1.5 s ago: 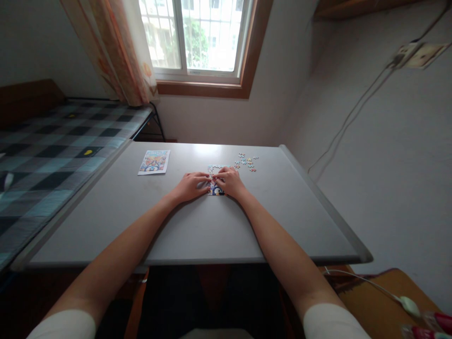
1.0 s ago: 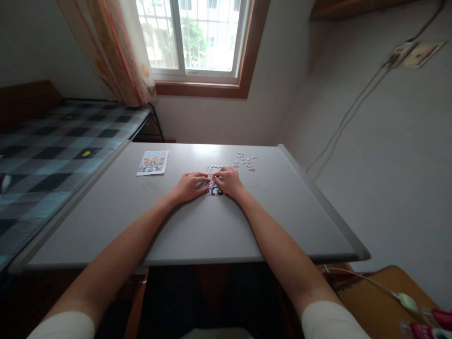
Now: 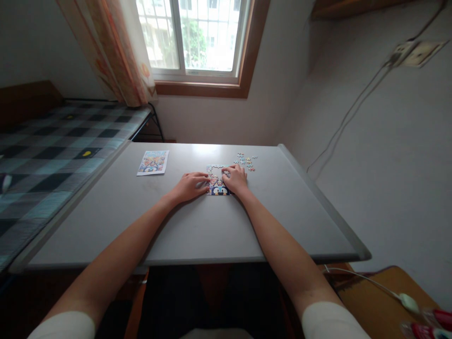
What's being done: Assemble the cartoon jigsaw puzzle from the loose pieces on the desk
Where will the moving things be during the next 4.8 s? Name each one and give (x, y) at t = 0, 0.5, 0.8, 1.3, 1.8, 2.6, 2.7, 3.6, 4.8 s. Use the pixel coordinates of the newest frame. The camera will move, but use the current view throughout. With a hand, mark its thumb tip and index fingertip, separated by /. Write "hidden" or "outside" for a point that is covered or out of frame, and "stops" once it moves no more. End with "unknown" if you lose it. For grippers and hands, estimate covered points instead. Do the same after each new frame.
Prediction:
right hand: (224, 175)/(222, 172) (224, 175)/(221, 171) (224, 175)/(221, 172) (224, 175)/(221, 171) (224, 175)/(221, 171) (224, 175)/(222, 172) (224, 175)/(222, 172) (224, 175)/(222, 171) (262, 171)/(261, 159)

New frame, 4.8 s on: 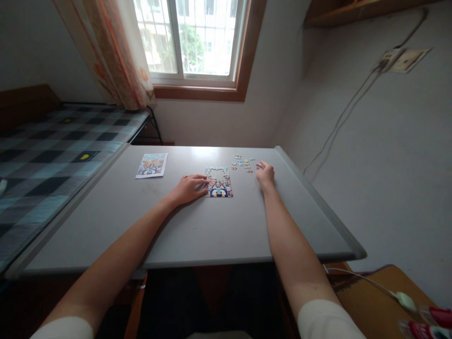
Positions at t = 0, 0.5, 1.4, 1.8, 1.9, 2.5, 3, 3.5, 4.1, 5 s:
small cartoon jigsaw piece: (234, 169) (234, 169) (234, 169) (234, 169) (234, 169) (234, 169) (234, 168) (234, 170) (233, 168) (218, 175)
right hand: (260, 172)/(259, 161) (260, 164)/(258, 163) (264, 169)/(261, 163) (263, 167)/(256, 166) (264, 167)/(257, 167) (242, 167)/(240, 158) (236, 172)/(232, 165) (234, 172)/(234, 171) (233, 169)/(232, 169) (219, 175)/(215, 176)

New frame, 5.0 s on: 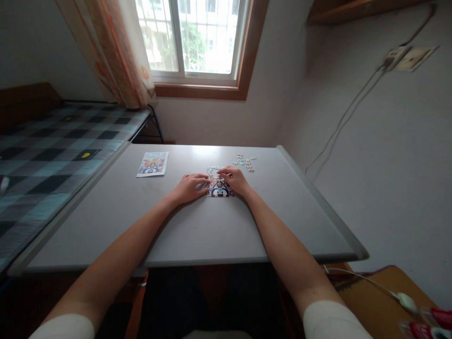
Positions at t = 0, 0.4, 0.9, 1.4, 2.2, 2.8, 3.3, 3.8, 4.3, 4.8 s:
right hand: (220, 174)/(216, 175) (220, 176)/(216, 175) (220, 177)/(217, 177) (220, 178)/(217, 179) (221, 177)/(219, 177) (231, 173)/(227, 172) stops

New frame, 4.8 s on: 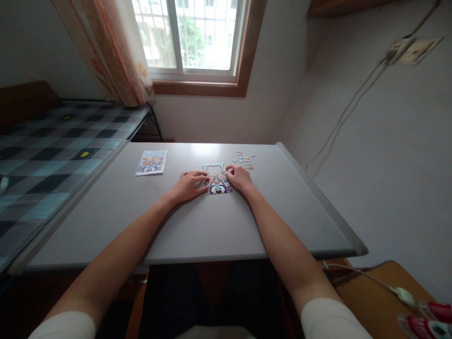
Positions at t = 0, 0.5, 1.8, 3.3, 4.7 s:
right hand: (228, 173)/(226, 171) (228, 173)/(226, 170) (251, 167)/(251, 165) (250, 168)/(253, 157) (238, 155)/(240, 154)

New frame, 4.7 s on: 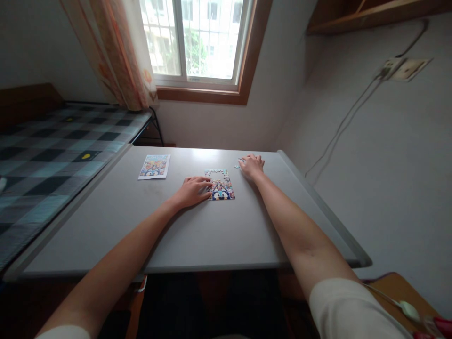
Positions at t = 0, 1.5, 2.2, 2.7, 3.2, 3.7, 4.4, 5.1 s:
small pale jigsaw piece: (239, 159) (234, 174) (234, 177) (225, 175) (223, 177) stops
right hand: (240, 161)/(242, 160) (236, 177)/(232, 177) (235, 179)/(236, 177) (225, 177)/(223, 177) (225, 179)/(222, 179) stops

